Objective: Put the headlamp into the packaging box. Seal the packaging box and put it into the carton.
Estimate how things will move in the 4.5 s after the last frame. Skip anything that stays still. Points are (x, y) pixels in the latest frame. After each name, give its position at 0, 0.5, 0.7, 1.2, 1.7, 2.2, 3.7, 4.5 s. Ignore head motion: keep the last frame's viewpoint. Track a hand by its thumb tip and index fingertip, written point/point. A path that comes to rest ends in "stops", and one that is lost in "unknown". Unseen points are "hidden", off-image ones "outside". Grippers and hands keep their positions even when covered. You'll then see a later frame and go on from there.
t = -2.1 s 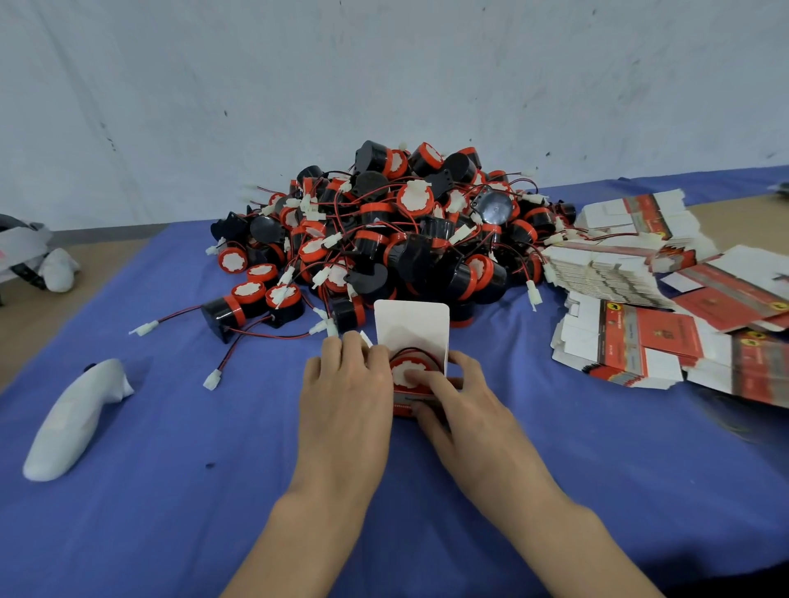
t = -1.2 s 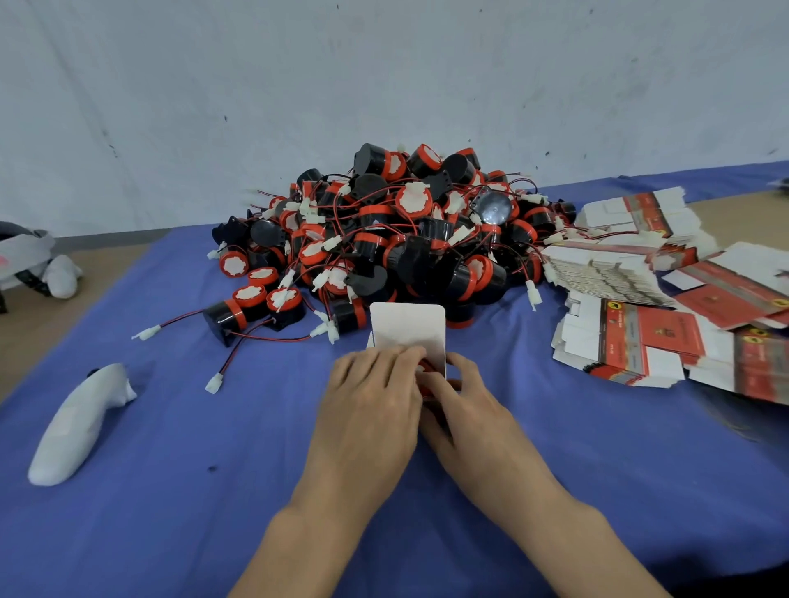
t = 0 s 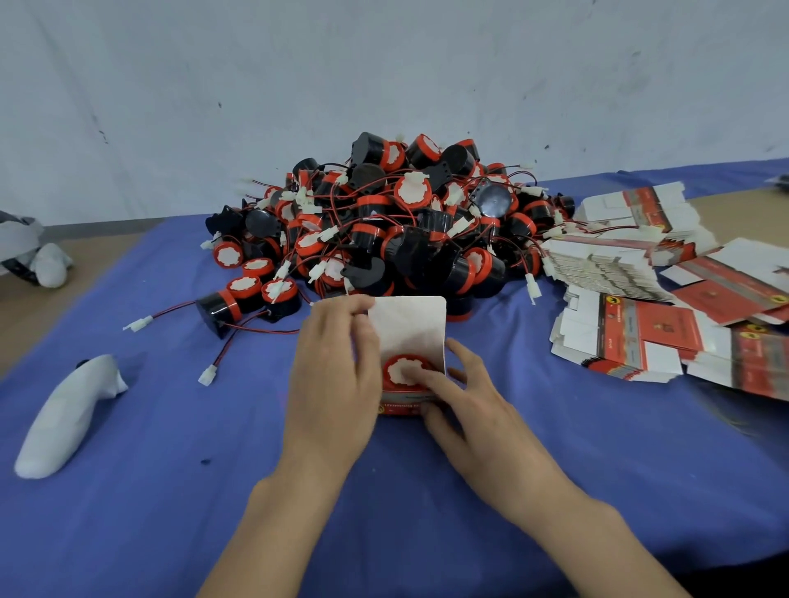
red and white packaging box: (407, 370) (405, 375) (407, 376) (407, 378) (407, 388) (408, 390) (408, 395) (409, 397)
left hand: (359, 313)/(375, 305) (360, 345)/(374, 348) (378, 351)/(377, 344) (378, 362)/(389, 348) (361, 362)/(393, 364) (399, 411)/(403, 380) (406, 419)/(400, 389) (402, 416)/(412, 390)
right hand: (423, 403)/(396, 363) (439, 352)/(429, 353) (428, 362)/(420, 371) (434, 366)/(424, 333) (441, 364)/(423, 368) (432, 398)/(417, 384) (428, 420)/(406, 383) (433, 418)/(419, 396)

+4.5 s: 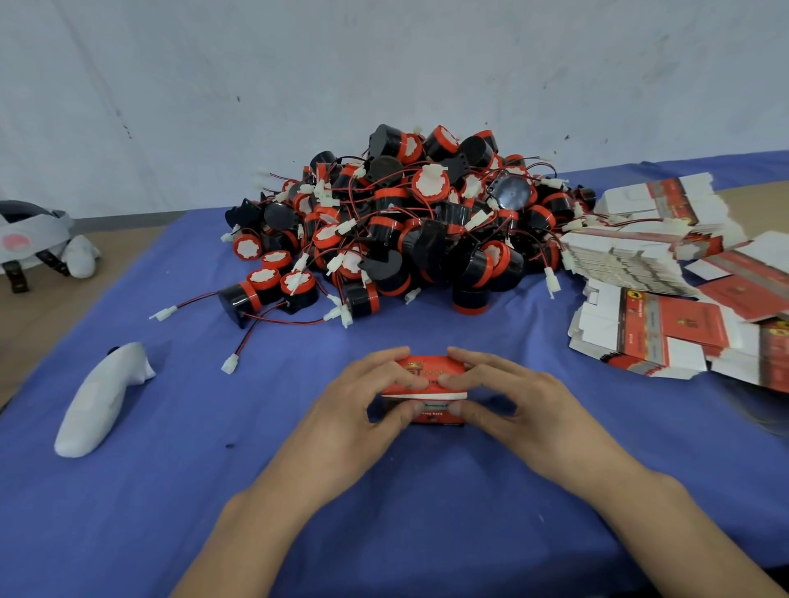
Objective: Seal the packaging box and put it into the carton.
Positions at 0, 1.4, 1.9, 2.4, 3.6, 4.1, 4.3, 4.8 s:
red and white packaging box: (427, 388) (440, 388) (441, 388) (449, 384) (448, 383) (441, 376) (424, 371) (417, 363)
left hand: (421, 406)/(430, 381) (426, 403)/(431, 395) (423, 405)/(426, 395) (437, 399)/(448, 386) (438, 398)/(454, 387) (404, 338)/(431, 348) (366, 321)/(420, 333) (340, 306)/(417, 328)
right hand: (451, 410)/(437, 388) (458, 408)/(438, 399) (451, 413)/(440, 398) (449, 415)/(449, 375) (450, 410)/(447, 362) (473, 333)/(446, 342) (483, 325)/(436, 337) (490, 319)/(436, 335)

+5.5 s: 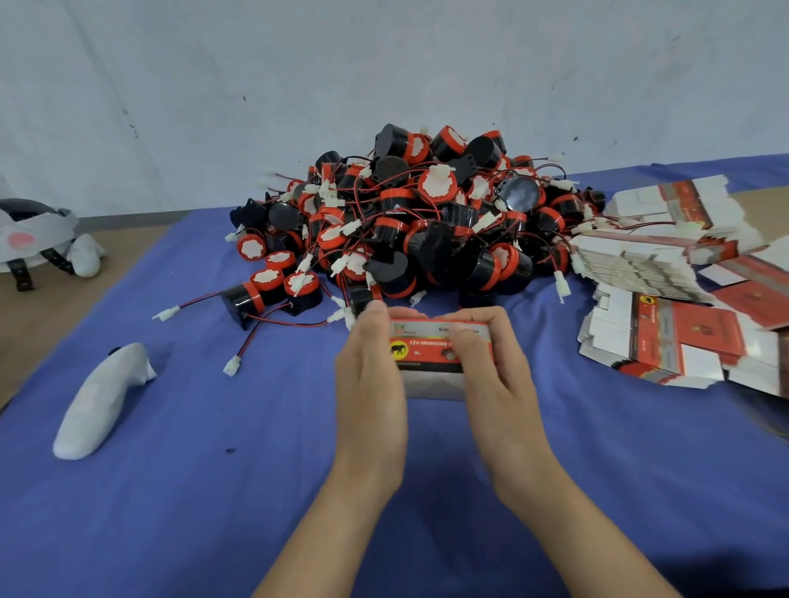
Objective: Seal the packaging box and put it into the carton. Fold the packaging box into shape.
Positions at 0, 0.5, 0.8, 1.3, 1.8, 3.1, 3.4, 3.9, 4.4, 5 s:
red and white packaging box: (432, 358) (448, 371) (458, 355) (446, 361) (445, 360) hidden hidden hidden hidden hidden
left hand: (379, 302)/(430, 317) (391, 323)/(431, 341) (442, 317)/(456, 326) (418, 323)/(429, 334) (444, 332)/(442, 339) unknown
right hand: (453, 332)/(437, 332) (493, 338)/(453, 351) (489, 319)/(463, 327) (448, 326)/(428, 342) (457, 322)/(447, 346) unknown

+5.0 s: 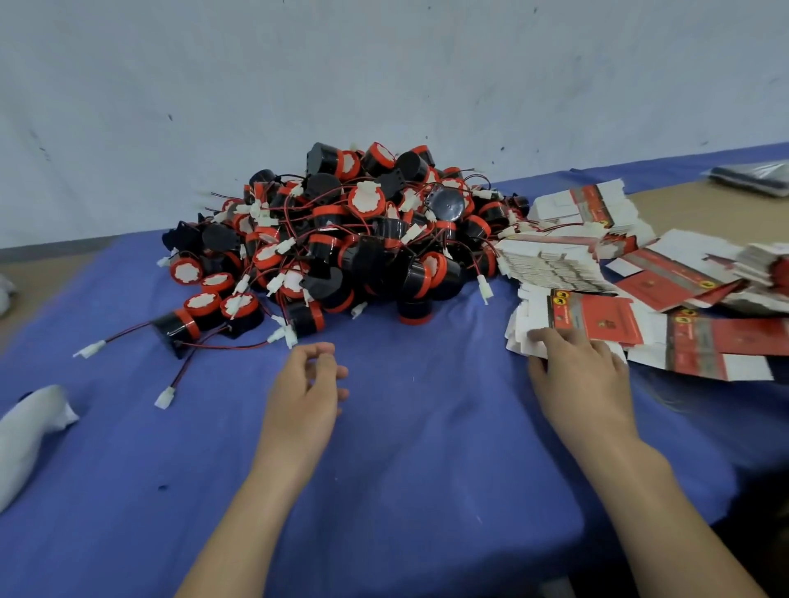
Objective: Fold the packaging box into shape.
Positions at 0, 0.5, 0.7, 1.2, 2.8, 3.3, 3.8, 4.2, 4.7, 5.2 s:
red and white packaging box: (577, 321) (544, 301) (458, 325) (420, 343) hidden (345, 368) (384, 364) (384, 336) (365, 350) (389, 373)
left hand: (322, 352)/(335, 345) (340, 332)/(357, 323) (354, 326)/(373, 310) (397, 367)/(405, 337) unknown
right hand: (542, 355)/(537, 334) (607, 272)/(580, 277) (519, 290)/(498, 292) (425, 312)/(456, 280) unknown

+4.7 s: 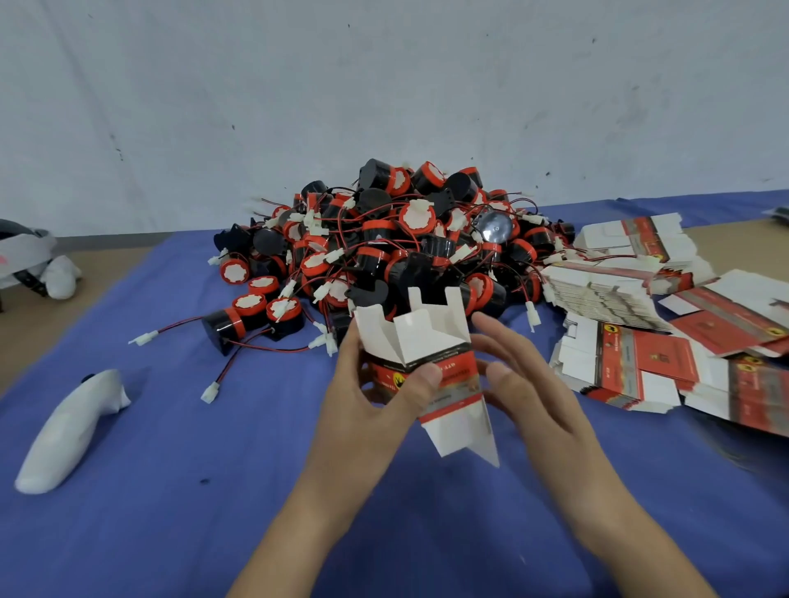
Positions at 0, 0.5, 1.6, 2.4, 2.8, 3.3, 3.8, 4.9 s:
red and white packaging box: (425, 370) (445, 396) (421, 416) (426, 411) (426, 420) (430, 425) (454, 411) (443, 407)
left hand: (435, 371)/(400, 307) (455, 385)/(454, 340) (430, 390)/(429, 352) (418, 379)/(418, 337) (421, 382)/(421, 369) (412, 367)/(439, 362) (430, 376)/(455, 362) (430, 374)/(430, 362)
right hand: (492, 372)/(473, 315) (481, 356)/(447, 316) (448, 393)/(431, 346) (446, 397)/(436, 373) (446, 402)/(432, 373) (442, 408)/(421, 372) (460, 405)/(446, 364) (429, 409)/(444, 334)

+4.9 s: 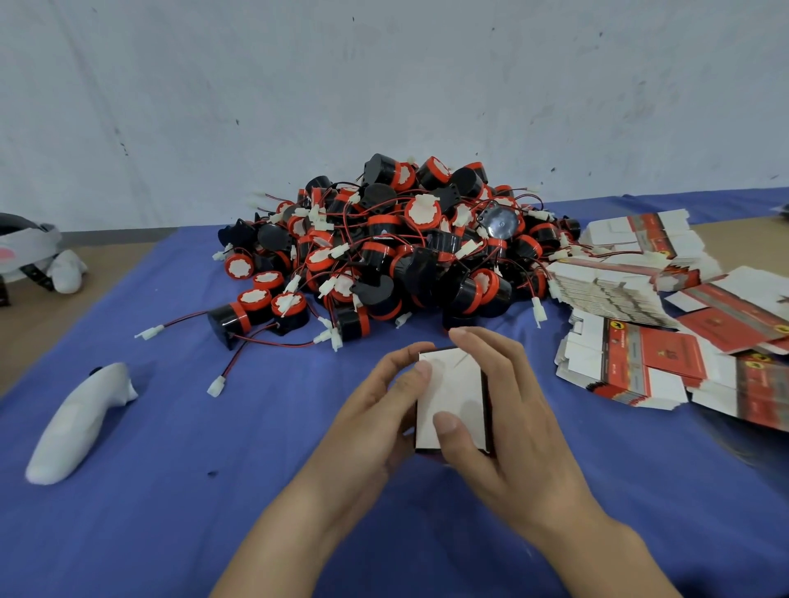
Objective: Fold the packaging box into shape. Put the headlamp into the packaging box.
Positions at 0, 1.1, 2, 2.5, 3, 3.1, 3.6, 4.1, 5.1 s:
red and white packaging box: (450, 401) (427, 390) (417, 368) (432, 365) (448, 377) (453, 376) (459, 370) stops
red and black wired headlamp: (228, 322) (228, 322) (228, 322) (228, 322) (228, 322) (228, 322) (228, 322) (252, 383) (399, 458)
left hand: (438, 368)/(436, 356) (464, 392)/(480, 388) (415, 452)/(454, 423) (461, 406)/(469, 391) (287, 367)/(277, 335) (289, 365)/(276, 326) (300, 345)/(293, 347) (166, 271)/(195, 279) (373, 284)/(404, 309)
right hand: (437, 402)/(451, 328) (455, 372)/(434, 336) (448, 371)/(440, 331) (466, 361)/(453, 338) (457, 376)/(471, 332) (453, 371)/(475, 324) (494, 354)/(504, 305) (533, 323)/(525, 288) (375, 466)/(375, 396)

